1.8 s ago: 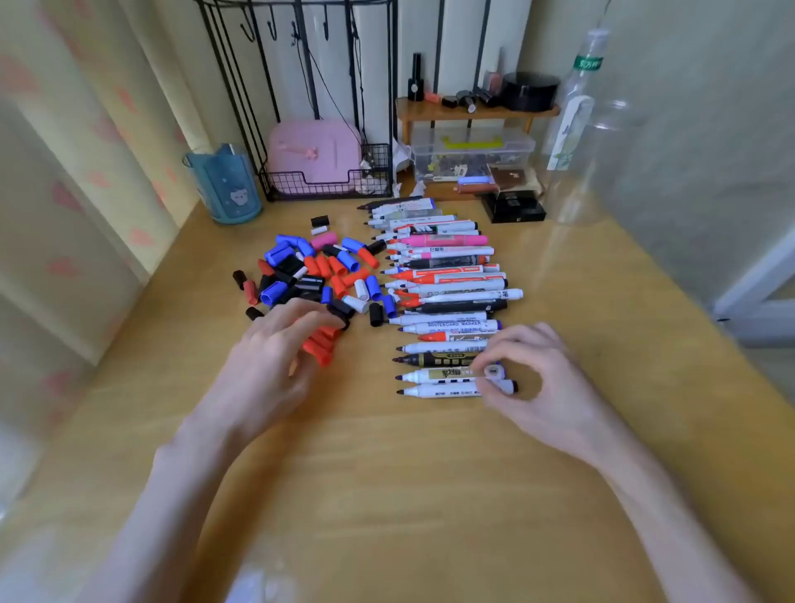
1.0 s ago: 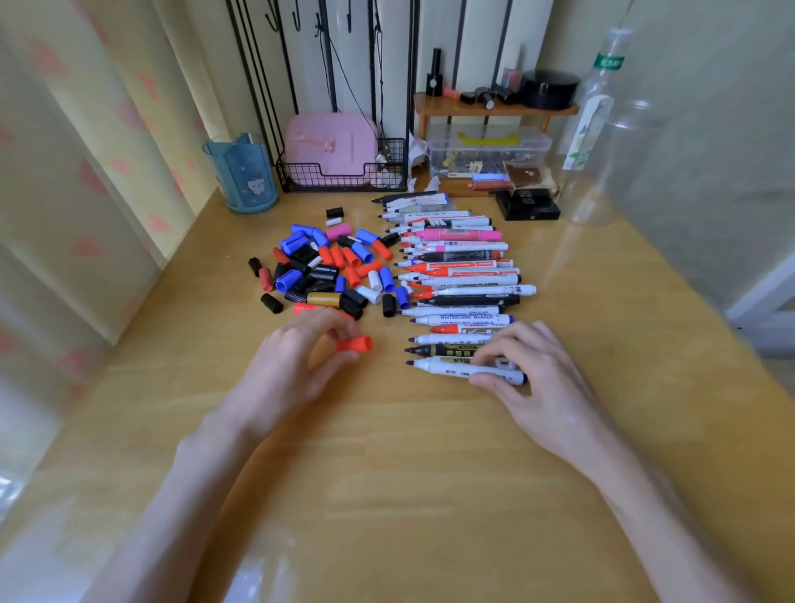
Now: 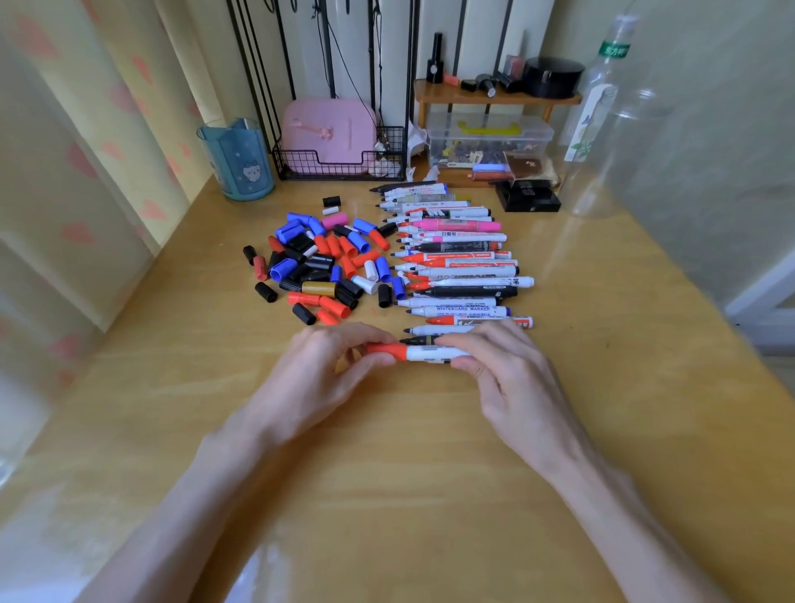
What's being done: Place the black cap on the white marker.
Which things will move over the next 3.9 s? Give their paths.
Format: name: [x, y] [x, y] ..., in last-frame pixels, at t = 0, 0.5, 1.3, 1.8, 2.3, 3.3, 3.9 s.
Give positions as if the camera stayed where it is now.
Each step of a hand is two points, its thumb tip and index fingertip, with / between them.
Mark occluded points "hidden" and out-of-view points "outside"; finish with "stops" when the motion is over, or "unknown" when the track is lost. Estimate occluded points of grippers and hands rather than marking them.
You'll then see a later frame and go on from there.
white marker with black lettering: [447, 354] [462, 337] [463, 336] [458, 347] [460, 348] [448, 345] [469, 318]
orange cap: [386, 352] [346, 367] stops
black cap: [303, 313] [332, 322] [378, 337] [391, 350] [392, 345] [382, 340] [326, 326]
left hand: [392, 357]/[394, 342] [316, 329]/[320, 316] [382, 346]/[377, 334] [396, 360]/[396, 344] [401, 353]/[400, 339] [390, 343]/[393, 340] [332, 335]/[338, 323]
right hand: [472, 360]/[446, 339] [490, 347]/[471, 328] [490, 343]/[469, 324] [478, 350]/[458, 333] [457, 357]/[452, 340] [443, 349]/[434, 334] [491, 327]/[486, 313]

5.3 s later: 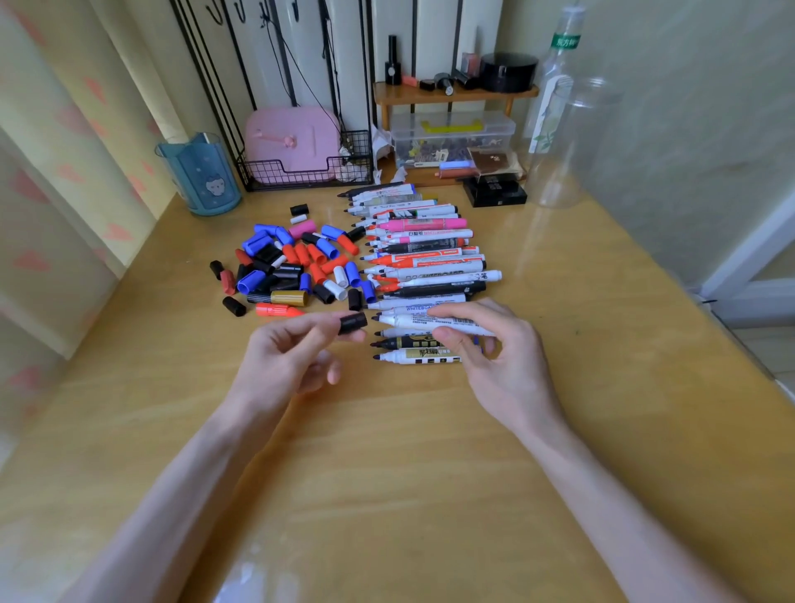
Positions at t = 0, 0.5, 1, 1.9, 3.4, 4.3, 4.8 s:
white marker with black lettering: [432, 323] [429, 338] [429, 347] [434, 314] [436, 325] [435, 325] [430, 328]
black cap: [353, 322] [368, 340] [366, 347] [322, 321] hidden hidden hidden
wide black cap: [355, 298] [355, 298] [355, 298] [355, 298] [360, 327] [336, 331] [347, 331]
left hand: [333, 319]/[354, 320] [367, 351]/[375, 336] [370, 351]/[378, 349] [323, 333]/[330, 315] [350, 341]/[360, 308] [344, 336]/[341, 329] [352, 342]/[357, 320]
right hand: [440, 331]/[433, 316] [430, 344]/[421, 330] [427, 354]/[419, 337] [453, 325]/[444, 308] [439, 330]/[433, 316] stops

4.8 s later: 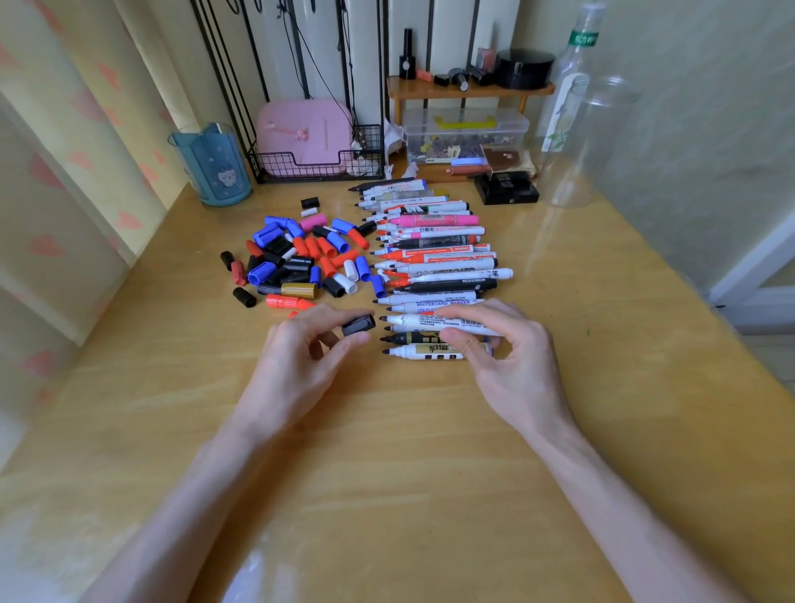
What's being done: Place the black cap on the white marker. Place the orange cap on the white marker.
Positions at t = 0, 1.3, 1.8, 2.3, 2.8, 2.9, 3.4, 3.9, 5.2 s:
white marker with black lettering: [441, 323] [465, 332] [572, 333] [584, 333] [574, 333] [578, 330] [590, 331] [605, 322] [585, 343]
wide black cap: [358, 324] [407, 317] [537, 302] [550, 302] [543, 305] [548, 303] [558, 307] [576, 298] [558, 300]
left hand: [363, 336]/[368, 313] [393, 338]/[393, 304] [354, 265]/[373, 259] [334, 311]/[354, 305] [341, 324]/[363, 315] [342, 325]/[364, 315] [343, 326]/[365, 315] [339, 326]/[362, 315] [330, 333]/[343, 313]
right hand: [447, 331]/[440, 314] [453, 334]/[460, 317] [562, 330]/[568, 325] [575, 329]/[585, 314] [566, 330]/[568, 321] [574, 328]/[575, 318] [581, 323]/[590, 313] [585, 323]/[595, 304] [439, 362]/[453, 351]

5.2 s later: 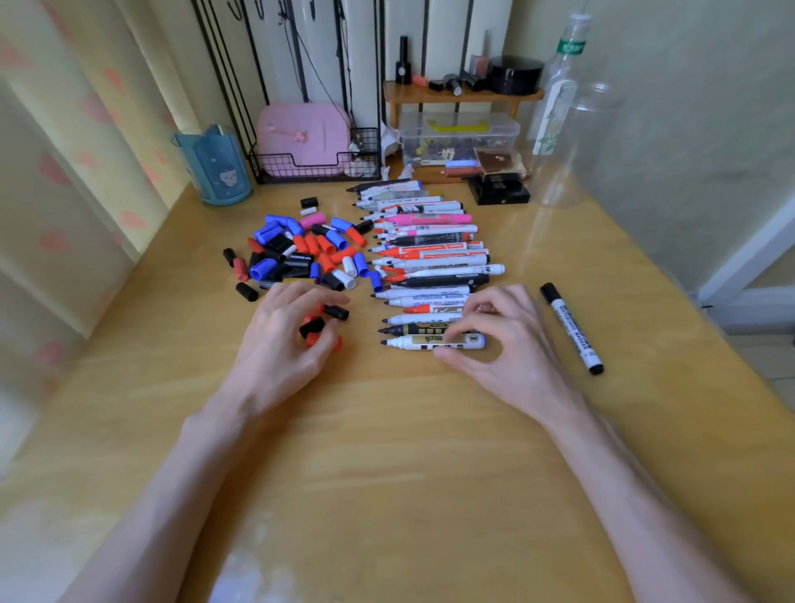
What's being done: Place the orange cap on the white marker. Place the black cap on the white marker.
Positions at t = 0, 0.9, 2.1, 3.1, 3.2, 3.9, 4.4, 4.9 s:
white marker with gold and red label: [434, 342] [410, 309] [411, 319] [414, 314] [413, 314] [403, 325] [406, 322] [410, 318]
orange cap: [325, 341] [312, 339] [331, 320] [324, 338] stops
black cap: [312, 327] hidden hidden [310, 317] [311, 304] [348, 326] [339, 322] [317, 327]
left hand: [331, 324]/[343, 305] [323, 354]/[321, 332] [338, 324]/[344, 317] [301, 325]/[298, 315] [302, 317]/[299, 307] [344, 336]/[342, 320] [336, 330]/[342, 313] [315, 328]/[320, 315]
right hand: [434, 351]/[448, 341] [398, 316]/[412, 302] [406, 323]/[401, 304] [408, 319]/[407, 298] [408, 322]/[404, 299] [391, 331]/[388, 309] [400, 326]/[397, 306] [405, 324]/[404, 302]

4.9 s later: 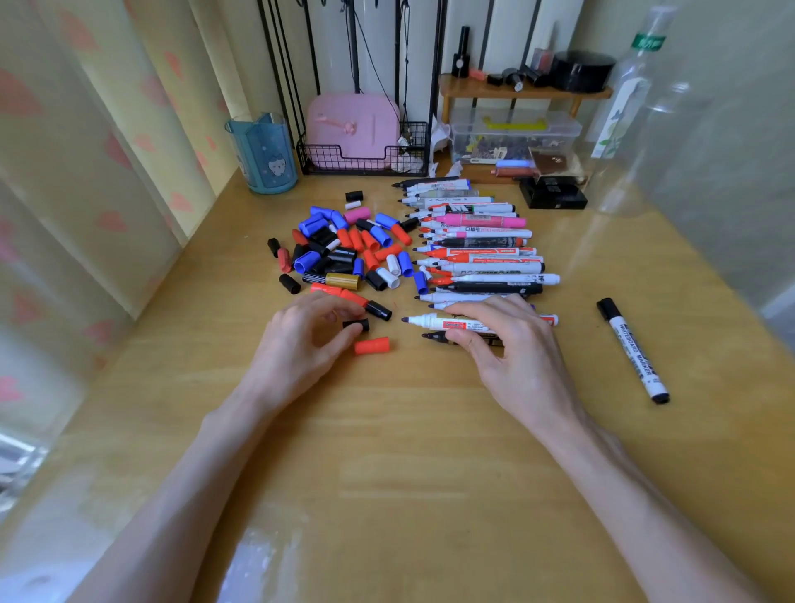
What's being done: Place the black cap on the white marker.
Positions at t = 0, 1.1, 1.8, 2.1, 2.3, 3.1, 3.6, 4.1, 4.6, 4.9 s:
white marker with gold and red label: [456, 324] [474, 310] [473, 311] [473, 312] [473, 312] [464, 315] [466, 313] [460, 321] [469, 310] [468, 311]
slim black cap: [314, 279] hidden [316, 278] [314, 280] [311, 263] [386, 297] [390, 302] [405, 318] [334, 281] [331, 281]
black cap: [289, 283] hidden hidden hidden hidden [238, 303] [216, 311] [194, 316] [165, 323] [165, 323]
gold cap: [342, 281] hidden [321, 310] stops
left hand: [356, 327]/[362, 315] [337, 292]/[343, 269] [304, 283]/[311, 267] [308, 285]/[304, 272] [320, 268]/[313, 248] [387, 304]/[379, 293] [388, 316]/[383, 300] [400, 322]/[400, 312] [329, 288]/[331, 272] [310, 278]/[322, 264]
right hand: [452, 331]/[452, 308] [470, 314]/[469, 297] [468, 315]/[469, 298] [468, 317]/[469, 298] [468, 317]/[468, 298] [458, 321]/[458, 298] [462, 318]/[460, 296] [450, 327]/[447, 305] [465, 314]/[463, 295] [465, 316]/[462, 296]

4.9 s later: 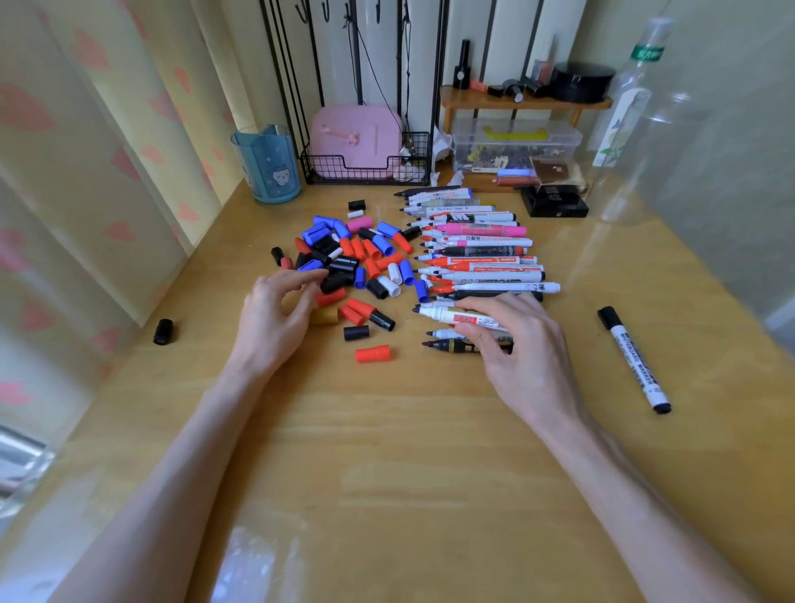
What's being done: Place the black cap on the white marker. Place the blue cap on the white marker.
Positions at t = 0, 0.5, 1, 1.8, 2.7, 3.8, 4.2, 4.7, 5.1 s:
white marker with gold and red label: [468, 320] [464, 322] [468, 322] [457, 331] [452, 337] [464, 327] [472, 322] [481, 313] [483, 313]
orange cap: [374, 354] [374, 354] [374, 354] [374, 354] [370, 385] [321, 332] [316, 331] stops
black cap: [163, 332] [230, 312] [295, 293] [386, 332] [392, 333] [365, 342] [365, 342] hidden hidden
left hand: [312, 287]/[325, 272] [168, 336]/[179, 304] [298, 302]/[290, 276] [391, 342]/[394, 317] [392, 339]/[395, 328] [324, 343]/[329, 319] [358, 309]/[362, 290] [409, 294]/[417, 278] [392, 289]/[422, 283]
right hand: [465, 324]/[463, 304] [458, 328]/[454, 308] [463, 327]/[459, 307] [453, 335]/[448, 311] [446, 341]/[441, 321] [459, 333]/[455, 309] [466, 327]/[463, 307] [481, 316]/[480, 299] [483, 316]/[482, 298]

